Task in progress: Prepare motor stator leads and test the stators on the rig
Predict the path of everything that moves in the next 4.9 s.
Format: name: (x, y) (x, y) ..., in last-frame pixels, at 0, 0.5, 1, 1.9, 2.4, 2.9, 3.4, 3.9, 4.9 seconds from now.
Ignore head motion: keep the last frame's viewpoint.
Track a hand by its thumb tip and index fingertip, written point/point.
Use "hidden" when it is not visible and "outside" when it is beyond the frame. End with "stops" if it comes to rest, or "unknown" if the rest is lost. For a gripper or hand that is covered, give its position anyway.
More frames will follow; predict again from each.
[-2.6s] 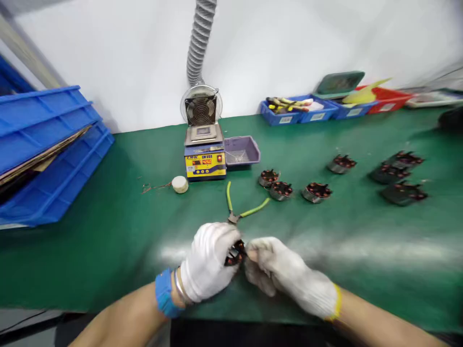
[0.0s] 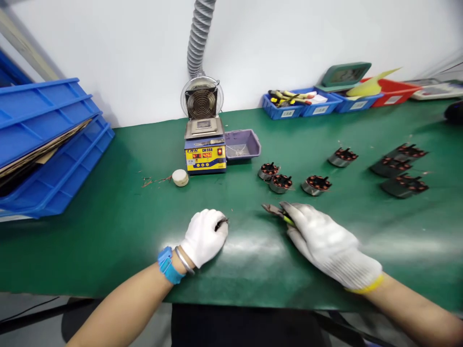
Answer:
green-handled cutting pliers: (285, 218) (250, 246) (248, 238) (249, 221) stops
copper-wound motor stator: (219, 226) (220, 228) (210, 233) (210, 233) hidden hidden hidden hidden hidden
copper-wound motor stator: (316, 185) (316, 185) (316, 185) (316, 185) (312, 195) (227, 242) (230, 241) (231, 238) (227, 235)
left hand: (222, 223)/(224, 226) (223, 225)/(225, 228) (212, 209)/(212, 202) (218, 199)/(210, 192) (220, 209)/(215, 196) (234, 258)/(227, 206) (234, 252)/(235, 215) (238, 249)/(227, 203) (228, 245)/(222, 197)
right hand: (293, 225)/(283, 207) (257, 262)/(232, 245) (258, 249)/(240, 224) (389, 215)/(424, 190) (309, 202)/(309, 200) unknown

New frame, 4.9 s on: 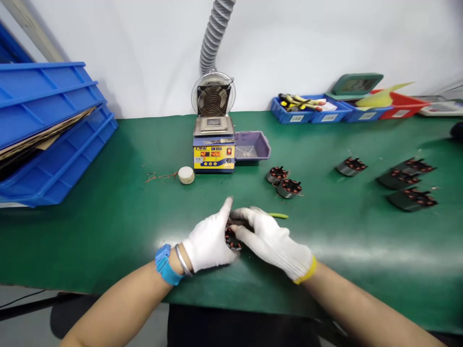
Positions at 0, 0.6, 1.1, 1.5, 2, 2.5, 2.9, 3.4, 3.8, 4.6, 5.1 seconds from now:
copper-wound motor stator: (234, 237) (235, 238) (236, 242) (236, 240) (239, 247) (238, 247) (238, 247) (240, 248) (241, 246) (240, 246) (247, 244)
left hand: (235, 248)/(230, 198) (235, 251)/(234, 201) (236, 252)/(235, 234) (239, 256)/(241, 230) (243, 251)/(246, 246) (242, 249)/(243, 247) (242, 248)/(244, 246) (243, 247)/(242, 249) (246, 257)/(248, 242) (234, 253)/(239, 241) (235, 230)/(226, 235)

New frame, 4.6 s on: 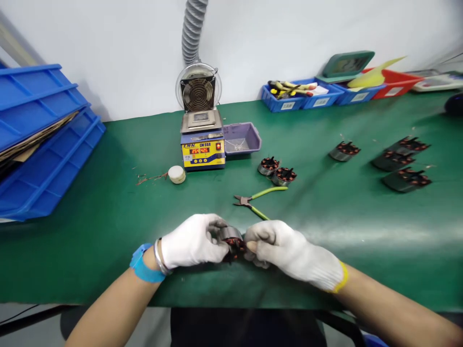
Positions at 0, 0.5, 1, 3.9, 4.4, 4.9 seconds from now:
green-handled cutting pliers: (256, 201) (256, 201) (256, 201) (247, 238) (243, 240) (238, 243)
copper-wound motor stator: (232, 244) (237, 242) (245, 253) (211, 218) (212, 220) (213, 221)
left hand: (225, 251)/(231, 239) (221, 230)/(214, 234) (249, 298)/(247, 286) (215, 218)/(217, 222) (215, 220)/(217, 224) (216, 221)/(219, 225)
right hand: (242, 249)/(252, 257) (256, 243)/(263, 254) (254, 243)/(261, 253) (258, 259)/(239, 241) unknown

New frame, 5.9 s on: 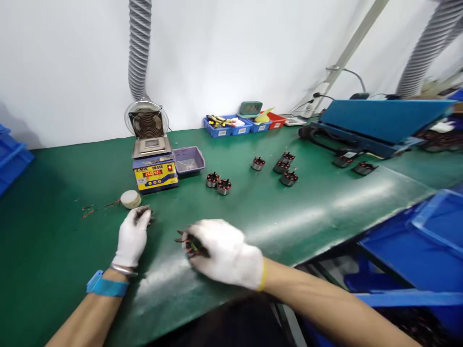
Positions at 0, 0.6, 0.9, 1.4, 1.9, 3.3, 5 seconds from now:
copper-wound motor stator: (195, 246) (316, 191) stops
copper-wound motor stator: (224, 187) (222, 189) (188, 268) (184, 268) (190, 259) (188, 253) (193, 259)
left hand: (151, 210)/(150, 209) (160, 213)/(158, 211) (170, 222)/(169, 211) (196, 276)/(181, 236) (206, 272)/(182, 222) (188, 268)/(192, 224) (196, 265)/(196, 256)
right hand: (195, 252)/(191, 231) (221, 194)/(222, 189) (190, 274)/(188, 260) (213, 240)/(210, 230) (199, 252)/(207, 256) (217, 241)/(211, 246) (205, 254)/(202, 240)

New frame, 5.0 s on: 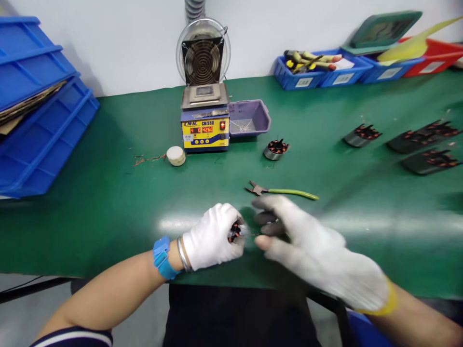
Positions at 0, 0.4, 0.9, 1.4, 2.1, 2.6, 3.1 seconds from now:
copper-wound motor stator: (236, 231) (235, 232) (235, 235) (234, 233) (232, 233) (250, 228) (251, 243)
left hand: (237, 237)/(238, 229) (238, 238)/(240, 230) (237, 237)/(243, 234) (236, 233)/(242, 235) (241, 240)/(240, 200) (248, 247)/(251, 228) (246, 228)/(252, 240)
right hand: (253, 232)/(249, 215) (247, 232)/(259, 245) (254, 231)/(261, 242) (240, 234)/(253, 236) (244, 244)/(253, 250) (269, 240)/(268, 253) (269, 249)/(288, 269)

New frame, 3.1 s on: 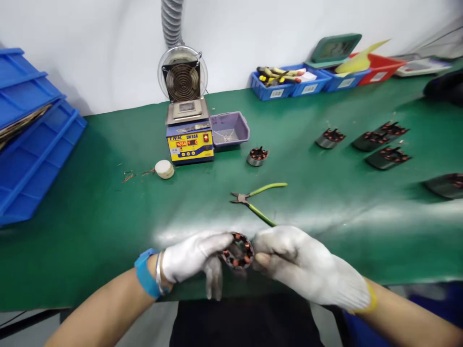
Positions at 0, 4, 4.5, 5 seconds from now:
green-handled cutting pliers: (254, 200) hidden (239, 239) (244, 230)
copper-wound motor stator: (237, 252) (211, 219) (210, 220) (195, 225)
left hand: (231, 238)/(239, 248) (214, 216)/(213, 220) (213, 217)/(213, 221) (190, 190)/(195, 192)

